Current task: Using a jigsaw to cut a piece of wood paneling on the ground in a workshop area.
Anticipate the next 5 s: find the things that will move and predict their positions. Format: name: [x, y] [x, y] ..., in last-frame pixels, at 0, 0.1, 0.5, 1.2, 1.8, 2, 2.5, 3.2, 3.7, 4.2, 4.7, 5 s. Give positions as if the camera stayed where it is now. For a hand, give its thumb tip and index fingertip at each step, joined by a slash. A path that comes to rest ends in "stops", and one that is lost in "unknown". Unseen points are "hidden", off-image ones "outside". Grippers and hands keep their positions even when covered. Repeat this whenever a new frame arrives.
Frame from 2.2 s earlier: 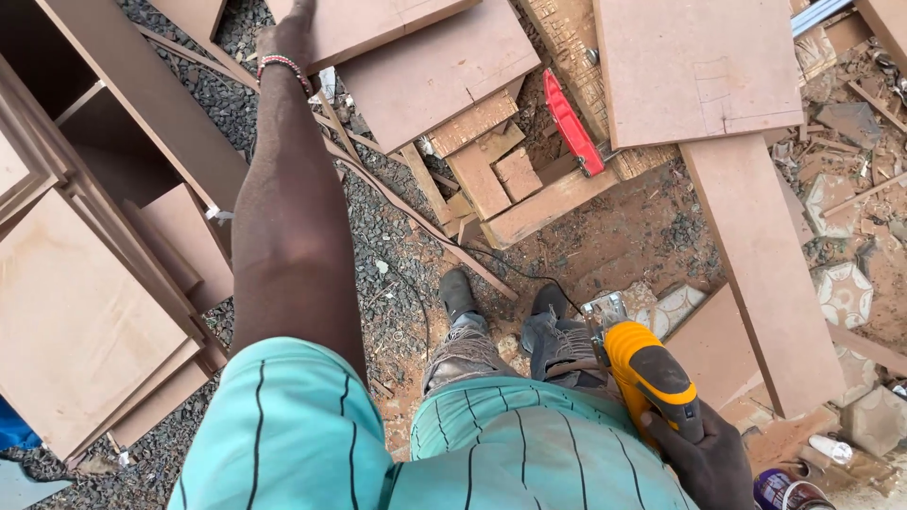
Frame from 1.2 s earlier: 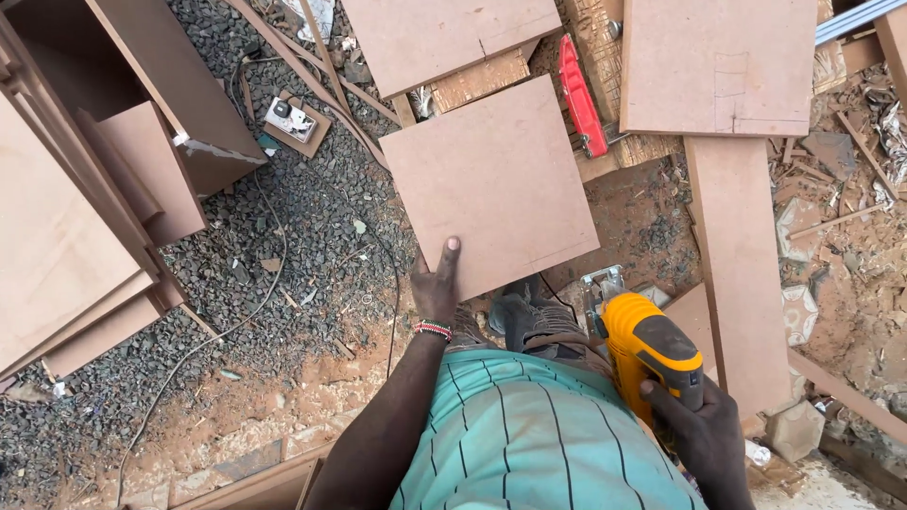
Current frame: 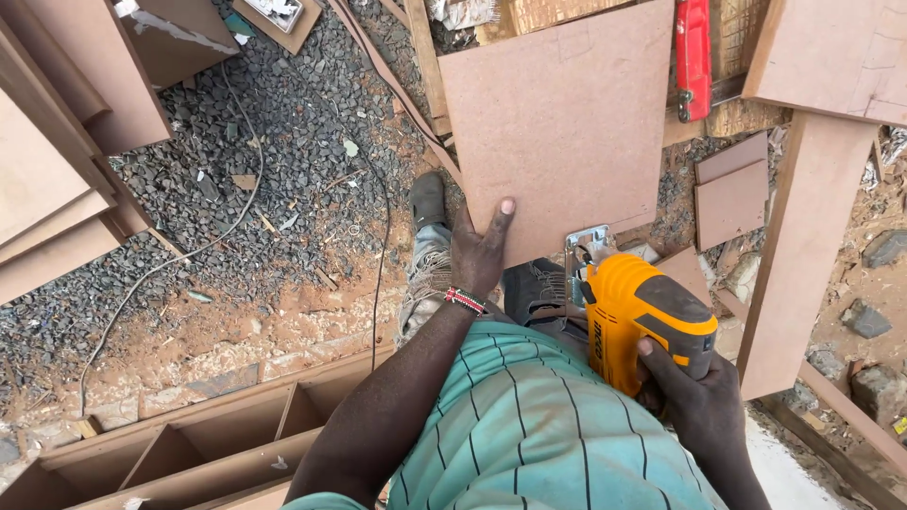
yellow and black jigsaw: [641, 315] [638, 313] [638, 311] [640, 308] [644, 309] [644, 310] [640, 307] [642, 301] [645, 305] [656, 340] [643, 319] [641, 307]
right hand: [644, 342]/[643, 375] [638, 341]/[639, 373] [637, 345]/[640, 367] [643, 342]/[647, 362] [646, 343]/[652, 365] [645, 344]/[649, 367] [641, 342]/[645, 361] [644, 334]/[649, 349] [644, 338]/[646, 354] [655, 373]/[653, 389] [645, 347]/[645, 370] [643, 337]/[647, 346]

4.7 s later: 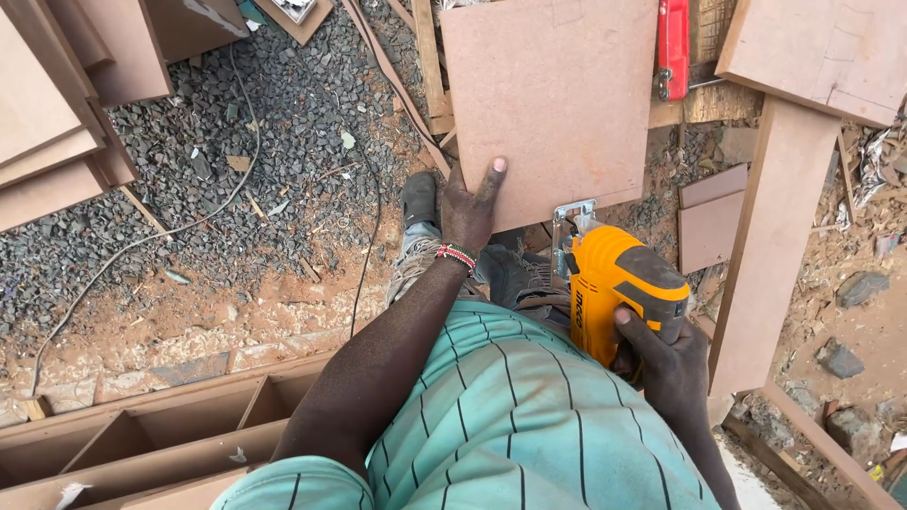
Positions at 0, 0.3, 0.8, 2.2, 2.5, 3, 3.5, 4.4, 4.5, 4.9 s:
yellow and black jigsaw: [621, 286] [620, 276] [622, 266] [682, 362] [662, 359] [654, 336] [605, 314] [557, 298] stops
square MDF panel: [550, 102] [553, 97] [558, 100] [554, 105] [561, 93] [560, 124] [576, 99] [584, 99] [581, 105] [577, 99]
left hand: [499, 163]/[486, 156] [501, 162]/[492, 158] [501, 163]/[484, 151] [519, 78]/[458, 57] [544, 16]/[468, 7] [495, 59]/[455, 98] [522, 21]/[496, 43] [519, 23]/[508, 40] [517, 20]/[466, 42] [517, 22]/[515, 57]
right hand: [621, 313]/[620, 339] [620, 304]/[624, 318] [625, 292]/[631, 314] [678, 400]/[692, 413] [655, 391]/[657, 404] [651, 368]/[653, 377] [603, 360]/[619, 378] [554, 335]/[568, 359] [550, 335]/[563, 361] [553, 337]/[557, 359]

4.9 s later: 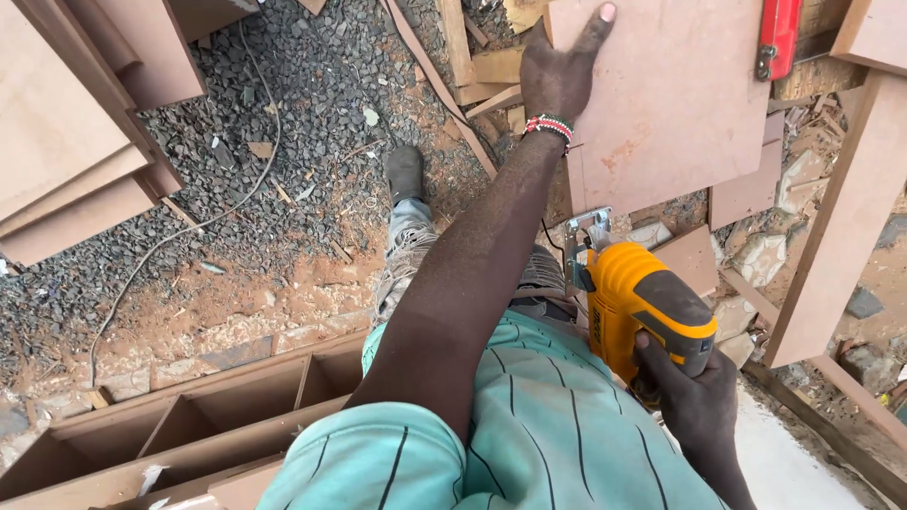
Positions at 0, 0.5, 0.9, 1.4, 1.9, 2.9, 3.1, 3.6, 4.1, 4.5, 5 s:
yellow and black jigsaw: [642, 302] [650, 300] [646, 298] [647, 295] [647, 289] [643, 280] [642, 278] [639, 269] [642, 263] [644, 259] [646, 251]
left hand: [605, 12]/[587, 42] [602, 23]/[582, 37] [601, 15]/[590, 27] [600, 18]/[591, 34] [601, 16]/[589, 34] [596, 18]/[587, 33] [596, 18]/[578, 28] [597, 17]/[583, 36] [601, 19]/[586, 34] [602, 17]/[574, 27] [599, 17]/[591, 39]
right hand: [640, 338]/[641, 357] [650, 336]/[649, 368] [643, 333]/[650, 358] [646, 326]/[651, 346] [647, 323]/[650, 336] [644, 306]/[648, 317] [642, 304]/[648, 311] [640, 295]/[644, 305] [643, 289]/[647, 303] [647, 286]/[649, 298] [649, 278]/[653, 292]

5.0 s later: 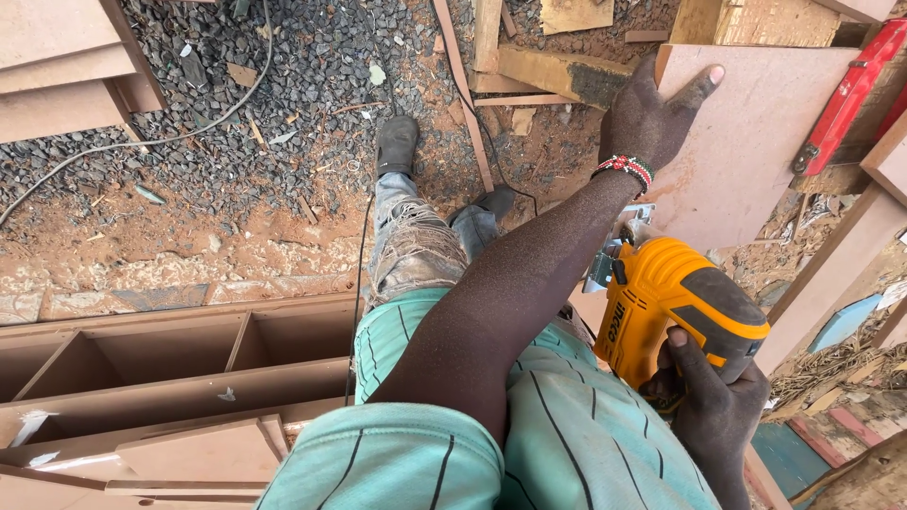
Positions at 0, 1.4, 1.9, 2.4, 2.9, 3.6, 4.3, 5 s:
yellow and black jigsaw: [679, 305] [686, 299] [689, 294] [692, 287] [694, 284] [700, 280] [687, 395] [731, 392]
square MDF panel: [734, 146] [737, 146] [737, 146] [737, 144] [736, 145] [734, 143] [680, 154] outside
left hand: [715, 72]/[673, 82] [715, 74]/[659, 64] [714, 73]/[651, 57] [715, 69]/[659, 72] [716, 70]/[658, 85] [716, 72]/[652, 72] [650, 95]/[599, 88] outside
right hand: [678, 331]/[674, 343] [689, 315]/[684, 339] [696, 309]/[690, 326] [697, 299]/[694, 319] [699, 294]/[700, 306] [699, 286]/[695, 313] [680, 419]/[674, 447] [723, 410]/[706, 423]

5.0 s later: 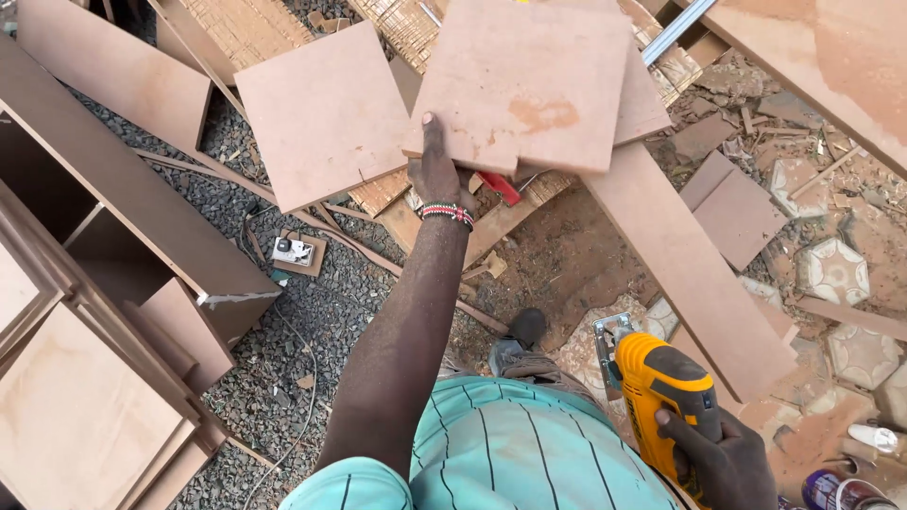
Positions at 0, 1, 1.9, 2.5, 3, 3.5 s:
yellow and black jigsaw: [660, 390] [543, 325] [594, 393] [594, 390] [573, 383] [517, 398]
square MDF panel: [519, 85] outside hidden hidden hidden hidden
square MDF panel: [326, 116] [333, 113] [416, 303] [455, 277] [453, 248] [449, 248]
left hand: [429, 114]/[443, 123] [292, 123]/[243, 132] [409, 236]/[368, 253] [398, 259]/[404, 281] [394, 248]/[399, 283] [397, 251]/[405, 277]
right hand: [660, 413]/[671, 437] [540, 371]/[538, 339] [590, 423]/[603, 433] [593, 413]/[599, 433] [579, 418]/[593, 426] [524, 440]/[546, 450]

